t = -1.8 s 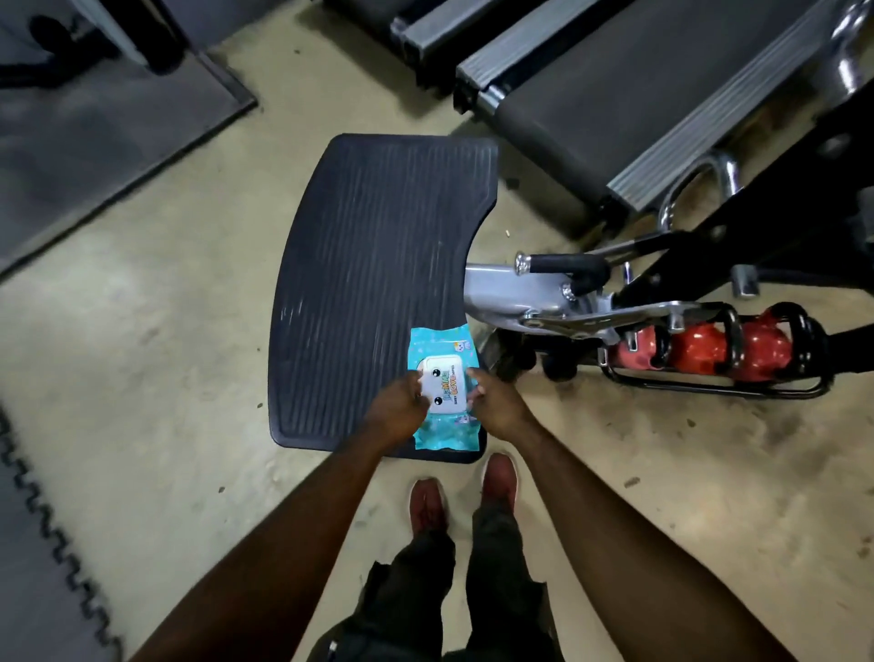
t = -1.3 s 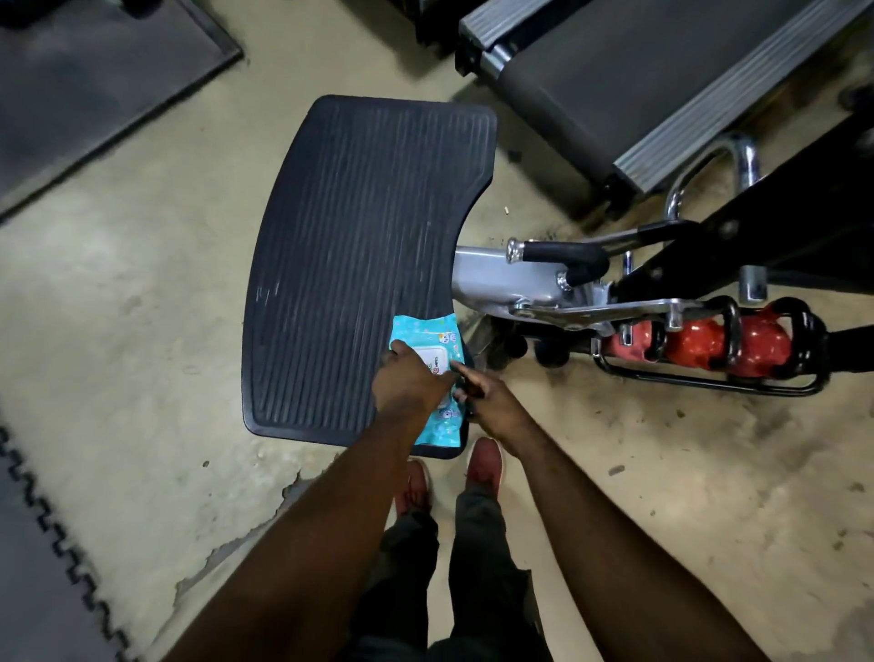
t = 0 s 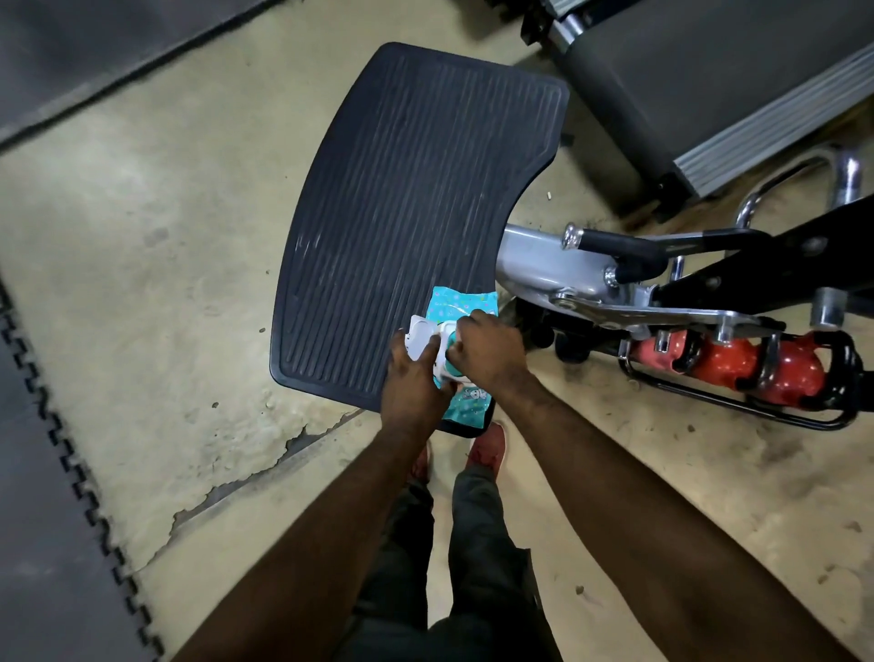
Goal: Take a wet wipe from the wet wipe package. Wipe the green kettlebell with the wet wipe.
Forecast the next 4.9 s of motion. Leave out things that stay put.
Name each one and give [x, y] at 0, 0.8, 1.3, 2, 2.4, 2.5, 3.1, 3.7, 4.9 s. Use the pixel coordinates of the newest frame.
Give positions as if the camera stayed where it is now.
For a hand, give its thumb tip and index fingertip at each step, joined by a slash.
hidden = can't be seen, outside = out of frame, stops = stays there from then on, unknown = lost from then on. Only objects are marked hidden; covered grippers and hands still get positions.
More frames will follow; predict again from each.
white wet wipe: hidden [467, 343] [469, 339] [545, 337] [622, 402] [668, 414] [869, 576] outside outside
left hand: [459, 379]/[435, 335] [472, 367]/[445, 319] [471, 372]/[447, 323] [467, 323]/[477, 289] [663, 382]/[646, 392] [704, 384]/[682, 393] outside outside outside
right hand: [454, 339]/[463, 327] [474, 343]/[472, 341] [480, 330]/[481, 329] [614, 285]/[610, 286] [779, 367]/[826, 328] [798, 418]/[826, 363] outside/[851, 526] outside outside

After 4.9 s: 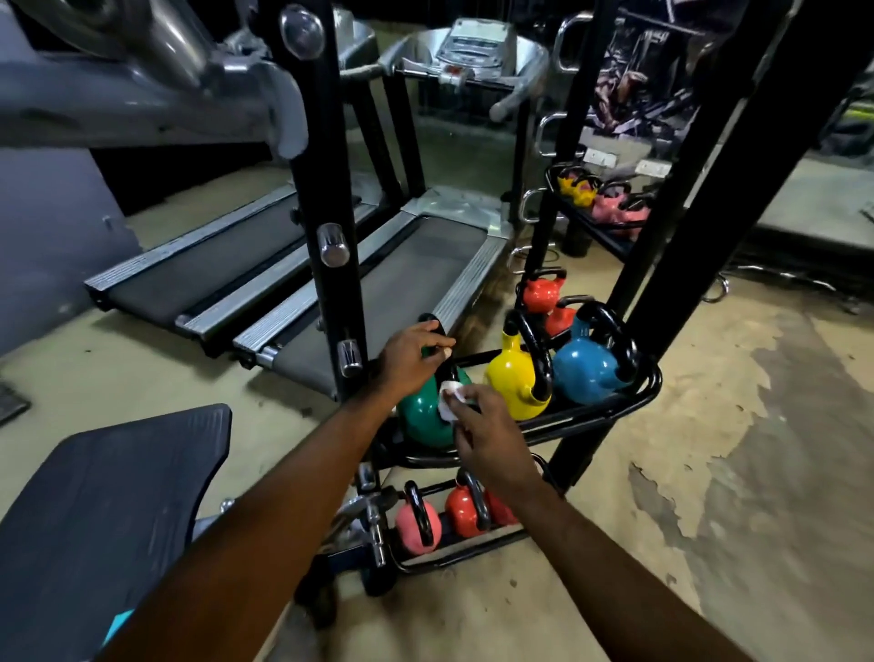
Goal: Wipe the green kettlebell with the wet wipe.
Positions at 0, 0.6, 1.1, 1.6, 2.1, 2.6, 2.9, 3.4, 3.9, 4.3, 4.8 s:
white wet wipe: [451, 399] [450, 415] [463, 396] [444, 377] [434, 369] [443, 332] [433, 324] [418, 314] [430, 310] [417, 334] [442, 318]
left hand: [444, 352]/[449, 341] [444, 356]/[448, 342] [444, 354]/[447, 341] [436, 338]/[442, 326] [404, 348]/[416, 323] [447, 384]/[443, 363] [447, 377]/[437, 356] [450, 362]/[439, 339] [452, 371]/[442, 342] stops
right hand: [461, 424]/[448, 393] [454, 428]/[446, 421] [464, 405]/[463, 404] [444, 386]/[447, 375] [438, 390]/[430, 381] [446, 335]/[440, 333] [419, 338]/[417, 335] [425, 312]/[423, 313] [443, 316]/[441, 314] [390, 317]/[400, 326] [446, 323]/[440, 320]

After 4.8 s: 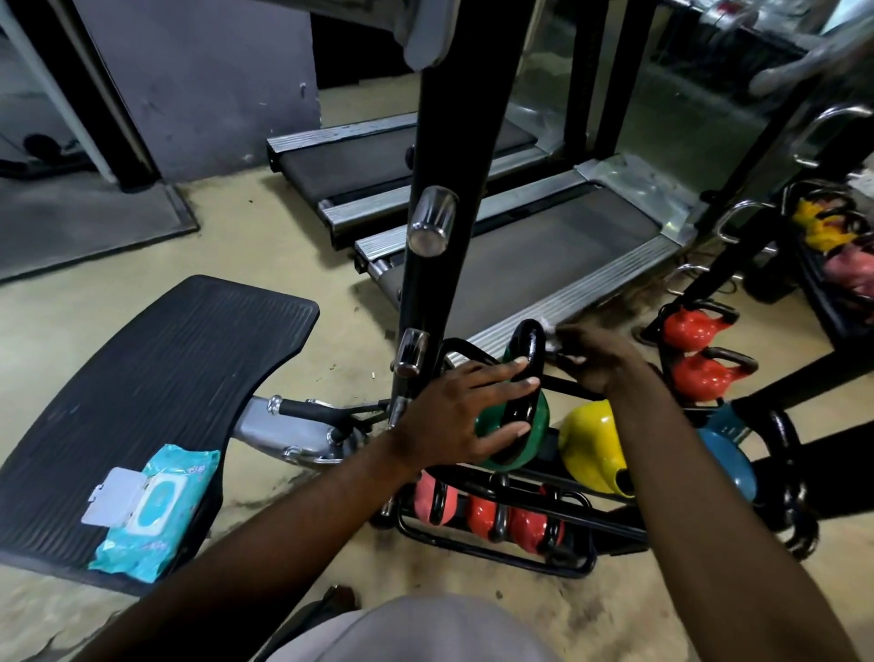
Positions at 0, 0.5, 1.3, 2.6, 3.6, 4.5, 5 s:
white wet wipe: [549, 334] hidden hidden [512, 352] hidden [537, 367] [540, 379]
left hand: [524, 423]/[532, 377] [521, 423]/[531, 378] [523, 424]/[531, 375] [518, 424]/[528, 377] [503, 448]/[524, 413] [498, 446]/[520, 413] [502, 455]/[526, 433]
right hand: [552, 342]/[546, 337] [489, 321]/[490, 333] [536, 356]/[535, 345] [508, 307]/[501, 320] [500, 337]/[497, 323] [530, 361]/[537, 369] [506, 365]/[508, 355]

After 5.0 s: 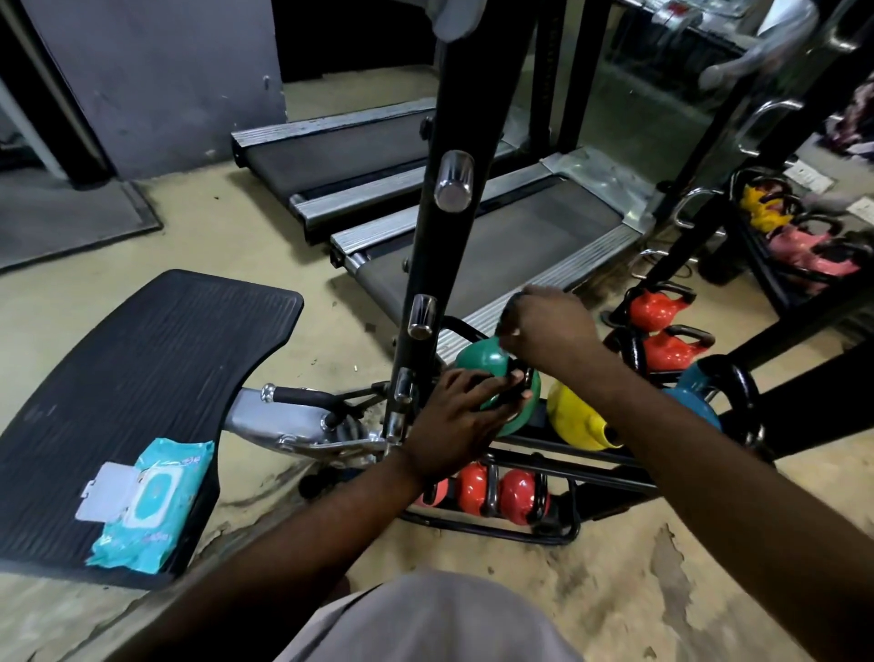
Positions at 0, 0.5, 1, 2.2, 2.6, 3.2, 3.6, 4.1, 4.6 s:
white wet wipe: [536, 341] [540, 352] hidden [512, 377] [540, 360] [527, 378] [518, 390] [506, 406] [517, 424]
left hand: [505, 413]/[527, 390] [489, 425]/[512, 399] [485, 445]/[508, 409] [478, 462]/[502, 424] [508, 348]/[532, 336] [531, 336]/[537, 321] [524, 347]/[538, 319] stops
right hand: [504, 331]/[505, 322] [536, 355]/[537, 348] [497, 352]/[499, 333] [503, 377]/[502, 372] [535, 368]/[532, 361] [490, 404]/[487, 394] [517, 382]/[511, 363] [503, 411]/[514, 413] [521, 429]/[528, 432]

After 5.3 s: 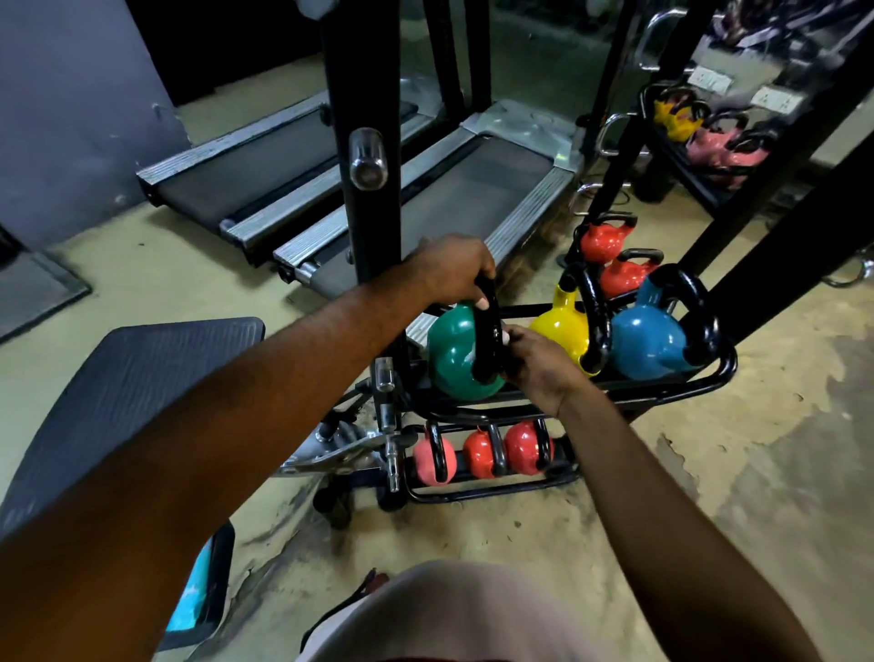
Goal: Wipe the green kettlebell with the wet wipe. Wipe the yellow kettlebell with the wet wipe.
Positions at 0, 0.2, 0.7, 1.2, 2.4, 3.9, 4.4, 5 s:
white wet wipe: [505, 337] [497, 362] [582, 350] hidden [575, 377] [620, 348] [602, 317] [599, 303]
left hand: [485, 305]/[492, 272] [487, 304]/[492, 270] [552, 302]/[568, 288] [599, 297]/[599, 277] [569, 356]/[550, 335] [607, 309]/[603, 282] [594, 286]/[599, 278] [597, 316]/[589, 299]
right hand: [494, 347]/[485, 337] [492, 365]/[498, 357] [585, 356]/[592, 343] [593, 386]/[594, 381] [586, 371]/[615, 357] [612, 361]/[617, 344] [598, 312]/[598, 312] [599, 307]/[606, 307]

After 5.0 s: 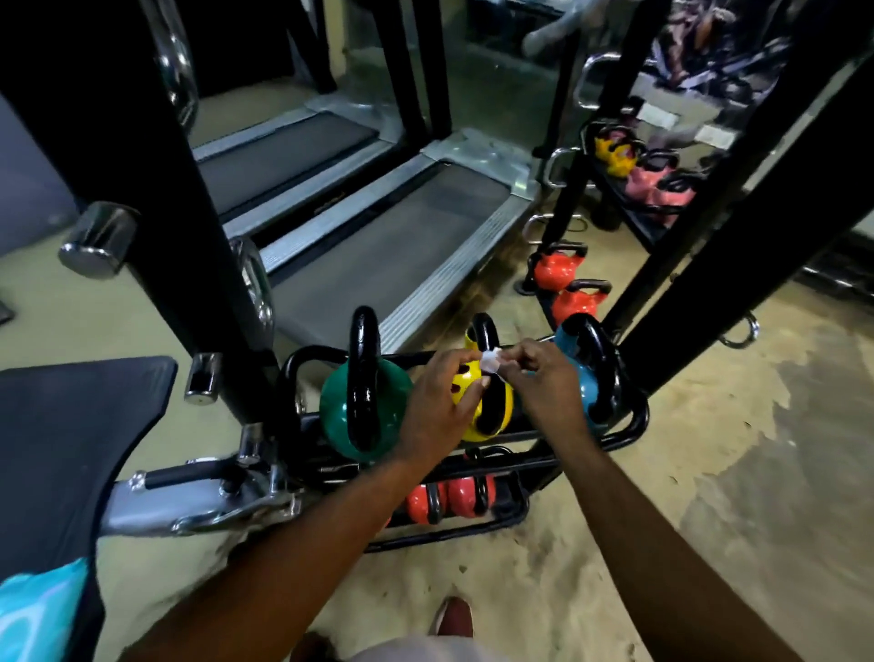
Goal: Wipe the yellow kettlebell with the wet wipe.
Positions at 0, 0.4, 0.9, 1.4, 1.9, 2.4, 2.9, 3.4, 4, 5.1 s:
white wet wipe: [492, 360] [488, 347] [491, 330] [495, 316] [496, 321] [497, 327] [491, 322] [485, 317] [484, 327] [511, 374]
left hand: [484, 378]/[477, 357] [499, 384]/[493, 361] [504, 379]/[498, 350] [503, 377]/[497, 351] [495, 390]/[495, 355] [491, 399]/[493, 368] [494, 414]/[498, 380] [493, 418]/[498, 381] [483, 426]/[494, 386] [461, 309]/[467, 293]
right hand: [491, 365]/[500, 365] [484, 347]/[492, 347] [467, 317]/[472, 308] [492, 314]/[489, 318] [462, 325]/[469, 319] [501, 326]/[496, 332] [465, 336]/[456, 316] [485, 319]/[502, 326] [484, 330]/[497, 332] [512, 380]/[498, 375]

